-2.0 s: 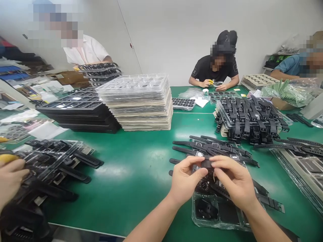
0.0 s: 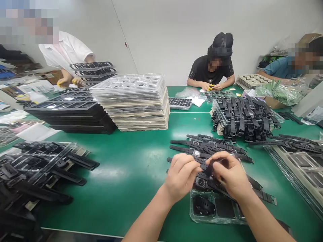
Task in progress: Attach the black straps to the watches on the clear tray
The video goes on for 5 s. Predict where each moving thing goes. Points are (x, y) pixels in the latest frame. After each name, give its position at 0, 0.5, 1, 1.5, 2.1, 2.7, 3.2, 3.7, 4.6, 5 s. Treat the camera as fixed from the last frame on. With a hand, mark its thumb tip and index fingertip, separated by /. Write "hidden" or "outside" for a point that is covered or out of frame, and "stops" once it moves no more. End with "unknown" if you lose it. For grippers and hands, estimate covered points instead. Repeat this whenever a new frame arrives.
black smartwatch with strap: (212, 169) (214, 171) (232, 192) (230, 208) stops
black smartwatch with strap: hidden hidden hidden (249, 204) (270, 194) (199, 155) (217, 169) (219, 170) (217, 172) (215, 172)
left hand: (199, 170)/(201, 168) (203, 174)/(208, 175) (197, 167)/(202, 165) (203, 171)/(209, 172) (208, 169)/(212, 168) (198, 153)/(198, 146) (213, 171)/(211, 172) (216, 175)/(216, 170) (218, 177)/(219, 166) (217, 176)/(216, 164)
right hand: (211, 163)/(213, 162) (204, 173)/(207, 169) (229, 193)/(230, 192) (249, 207)/(249, 206) (284, 204)/(274, 198) (211, 188)/(203, 179) (219, 159)/(220, 166) (221, 160)/(223, 161) (222, 160)/(220, 176) (219, 158)/(215, 175)

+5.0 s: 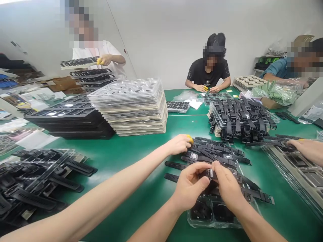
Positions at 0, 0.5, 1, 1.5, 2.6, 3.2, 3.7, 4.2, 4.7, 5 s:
black smartwatch with strap: (210, 175) (210, 178) (211, 180) (217, 199) (215, 200) (208, 172) (208, 172) (203, 178) (205, 180) (207, 177)
left hand: (211, 179)/(211, 167) (214, 185)/(214, 172) (219, 188)/(219, 174) (226, 195)/(225, 192) (210, 181)/(220, 194) (209, 176)/(214, 162) (207, 178)/(207, 168) (201, 163)/(208, 174) (203, 168)/(208, 181) (207, 173)/(208, 170)
right hand: (214, 161)/(211, 178) (212, 167)/(205, 181) (220, 167)/(214, 177) (215, 183)/(209, 182) (226, 168)/(213, 162) (209, 160)/(202, 163) (211, 163)/(206, 165) (207, 164)/(203, 168) (208, 164)/(208, 173) (208, 166)/(205, 168)

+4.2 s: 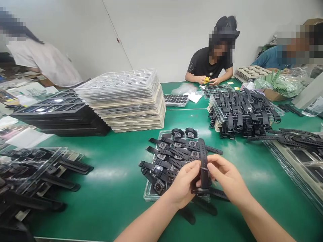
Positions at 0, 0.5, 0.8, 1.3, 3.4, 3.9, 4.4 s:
black smartwatch with strap: (203, 177) (205, 179) (208, 176) (211, 167) (204, 172) (211, 177) (210, 175)
left hand: (201, 162)/(208, 172) (203, 166)/(208, 180) (207, 172)/(208, 168) (204, 176)/(212, 170) (204, 175)/(203, 162) (206, 178)/(210, 170) (204, 177)/(208, 168)
right hand: (207, 163)/(203, 166) (208, 163)/(208, 171) (208, 165)/(205, 166) (213, 158)/(207, 160) (205, 169)/(201, 168) (217, 177)/(211, 158) (215, 167)/(209, 171)

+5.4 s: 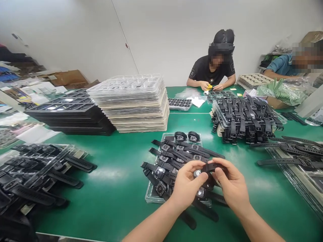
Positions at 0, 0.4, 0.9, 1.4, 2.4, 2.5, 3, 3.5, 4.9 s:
black smartwatch with strap: (210, 175) (209, 175) (209, 174) (207, 174) (210, 177) (203, 176) (205, 177) (206, 181) (170, 131)
left hand: (210, 174)/(205, 164) (208, 173)/(206, 165) (207, 173)/(205, 164) (206, 176)/(206, 166) (209, 179)/(205, 167) (207, 175)/(203, 168) (196, 169)/(198, 165) unknown
right hand: (214, 168)/(209, 162) (216, 170)/(208, 167) (215, 171)/(212, 166) (213, 172)/(208, 169) (215, 169)/(209, 167) (211, 170)/(206, 171) (211, 160)/(203, 165) (199, 175)/(201, 168) (165, 128)/(164, 128)

